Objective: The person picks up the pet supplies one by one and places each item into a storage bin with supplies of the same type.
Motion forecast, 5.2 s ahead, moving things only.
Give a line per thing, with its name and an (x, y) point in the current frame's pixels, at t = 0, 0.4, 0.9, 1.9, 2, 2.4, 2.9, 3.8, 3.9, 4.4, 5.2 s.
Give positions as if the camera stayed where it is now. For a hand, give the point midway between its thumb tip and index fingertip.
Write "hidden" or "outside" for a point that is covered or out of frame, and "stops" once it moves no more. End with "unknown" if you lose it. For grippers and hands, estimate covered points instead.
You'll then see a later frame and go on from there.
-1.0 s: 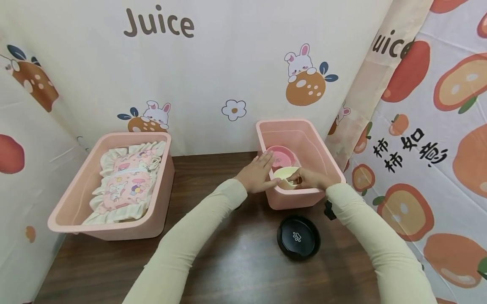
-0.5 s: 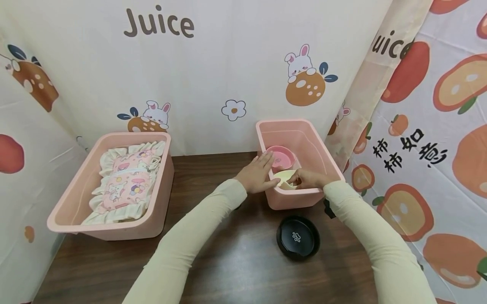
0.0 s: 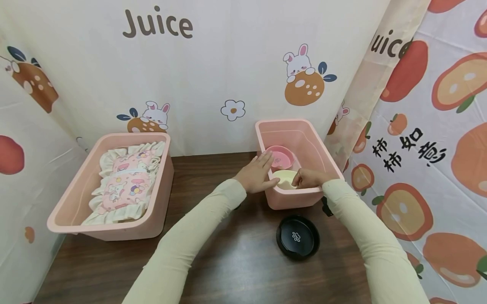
right hand: (299, 190) (300, 191) (298, 192) (293, 179) (292, 178) (289, 171) (297, 176) (309, 226) (304, 234) (290, 252) (286, 250)

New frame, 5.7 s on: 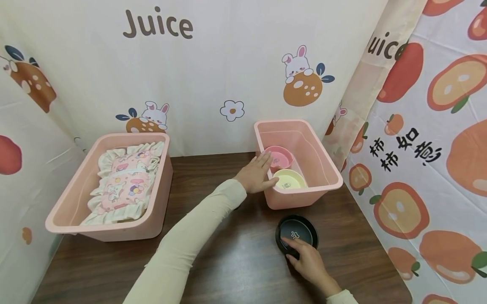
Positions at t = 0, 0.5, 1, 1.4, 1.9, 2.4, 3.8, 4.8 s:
black pet bowl with paw print: (297, 236) (297, 236) (301, 239) (306, 235) (315, 214) (317, 182) (296, 168) (289, 175)
right hand: (284, 251) (287, 250) (293, 251) (298, 251) (309, 235) (310, 201) (292, 176) (289, 184)

